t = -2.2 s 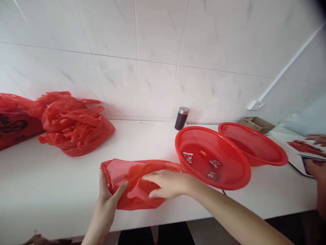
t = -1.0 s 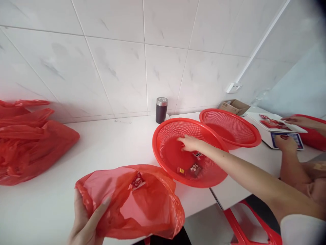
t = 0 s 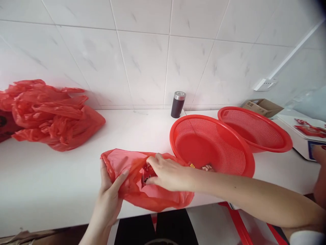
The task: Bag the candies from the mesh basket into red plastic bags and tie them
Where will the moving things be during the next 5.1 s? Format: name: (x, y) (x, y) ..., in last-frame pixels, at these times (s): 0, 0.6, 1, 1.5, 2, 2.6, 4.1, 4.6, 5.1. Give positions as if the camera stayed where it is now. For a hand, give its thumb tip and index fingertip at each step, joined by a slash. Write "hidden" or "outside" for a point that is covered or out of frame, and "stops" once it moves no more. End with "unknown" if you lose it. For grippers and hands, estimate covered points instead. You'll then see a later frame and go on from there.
red plastic bag: (140, 180) (142, 179) (141, 179) (142, 179) (134, 179) (127, 163) (116, 194) (120, 186) (122, 186)
red candy packet with black lettering: (147, 179) (143, 176) (143, 176) (143, 176) (143, 176) hidden (119, 195) (122, 173) (124, 179)
dark red candy packet: (207, 168) (207, 168) (207, 168) (207, 164) (153, 182) hidden hidden hidden hidden
small red and yellow candy: (192, 165) (192, 165) (203, 153) (185, 161) (158, 174) hidden hidden hidden hidden
left hand: (130, 169)/(104, 157) (127, 171)/(102, 158) (128, 172)/(103, 160) (125, 173)/(105, 157) (113, 177)/(91, 160) (59, 141)/(59, 143) (83, 202)/(96, 176) (78, 204)/(91, 172) (78, 202)/(91, 172)
right hand: (145, 187)/(148, 171) (204, 173)/(190, 158) (204, 160)/(204, 159) (203, 160)/(205, 159) (159, 165)/(155, 171) (193, 126)/(182, 129) (123, 196)/(122, 190) (121, 184)/(119, 179) (126, 183)/(122, 183)

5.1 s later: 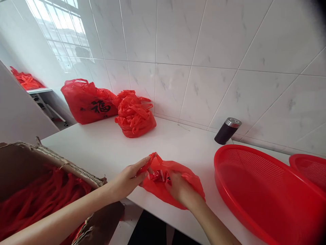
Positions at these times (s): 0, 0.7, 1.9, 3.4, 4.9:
red plastic bag: (171, 181) (183, 177) (171, 164) (166, 166) (167, 162)
left hand: (148, 174)/(157, 157) (139, 134)/(144, 137) (183, 151)/(183, 151) (154, 154)/(158, 153) (153, 144)/(154, 145)
right hand: (170, 181)/(166, 180) (248, 150)/(236, 145) (194, 153)/(186, 143) (178, 157)/(180, 157) (188, 153)/(188, 157)

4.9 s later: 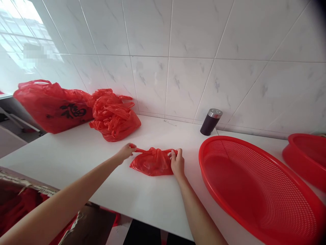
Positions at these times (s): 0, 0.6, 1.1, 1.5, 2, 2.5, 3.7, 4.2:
red plastic bag: (153, 163) (139, 167) (72, 166) (66, 165) stops
large bundle of red bags: (115, 118) (115, 118) (115, 118) (124, 118) (156, 117) (154, 114) stops
smaller bundle of red bags: hidden hidden (98, 96) (98, 96) (98, 96) (110, 103) (93, 122) (153, 151)
left hand: (137, 147)/(138, 147) (137, 159)/(134, 158) (87, 142)/(79, 133) (123, 129)/(121, 124) (148, 118)/(146, 111) (115, 112)/(102, 106) (88, 136)/(87, 138) (134, 160)/(140, 164)
right hand: (173, 151)/(173, 154) (177, 150)/(178, 149) (173, 151)/(175, 150) (172, 151)/(173, 150) (171, 151)/(171, 151) (170, 151)/(171, 152) (170, 153)/(170, 153) (184, 142)/(198, 109)

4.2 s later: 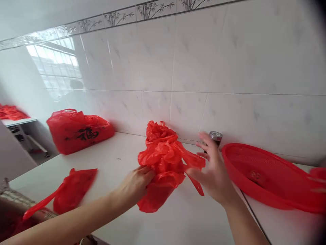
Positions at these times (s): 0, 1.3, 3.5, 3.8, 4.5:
red plastic bag: hidden (205, 208) hidden outside outside
smaller bundle of red bags: (162, 171) (190, 145) stops
red polka-dot candy packet: hidden hidden (250, 201) (250, 201) (234, 186)
red candy packet with yellow picture: hidden hidden (234, 188) (231, 187) (223, 185)
left hand: (143, 181)/(148, 186) (188, 190)/(189, 194) unknown
right hand: (188, 163)/(197, 136) (227, 201)/(220, 196) (253, 196)/(245, 183) (249, 227)/(227, 187) (230, 198)/(226, 185)

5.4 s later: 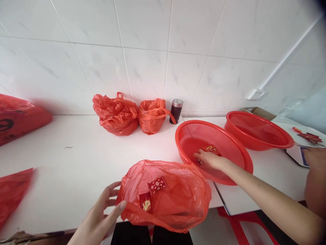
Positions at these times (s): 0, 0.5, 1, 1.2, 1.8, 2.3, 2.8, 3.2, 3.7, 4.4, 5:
red plastic bag: (166, 195) (161, 196) (165, 198) (164, 197) (149, 195) (139, 177) (133, 156) (135, 167) (137, 165) stops
dark red candy packet: (200, 161) (174, 186) (175, 188) (175, 188) (175, 188) hidden hidden hidden hidden hidden hidden
red and gold candy packet: (211, 150) (211, 150) (210, 151) (203, 141) (156, 185) hidden hidden hidden hidden hidden hidden
left hand: (127, 203)/(125, 183) (122, 186)/(123, 189) (120, 190)/(122, 192) (120, 189)/(122, 190) (97, 187)/(98, 190) (75, 150)/(74, 164) unknown
right hand: (202, 162)/(197, 160) (177, 189)/(169, 192) (212, 157)/(204, 147) (201, 149)/(196, 136) (187, 200)/(185, 191) (196, 135)/(186, 136) (164, 110)/(146, 111) (139, 123)/(135, 116) (142, 128)/(135, 126) (155, 139)/(160, 145) (143, 154)/(148, 155)

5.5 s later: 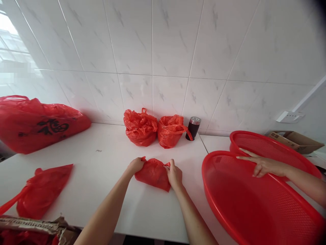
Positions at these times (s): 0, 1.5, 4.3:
red plastic bag: (153, 174) (140, 162) (68, 176)
left hand: (146, 159)/(144, 159) (136, 152)/(136, 152) (61, 165)/(58, 168)
right hand: (166, 166)/(168, 167) (174, 161)/(177, 160) (168, 165)/(169, 165)

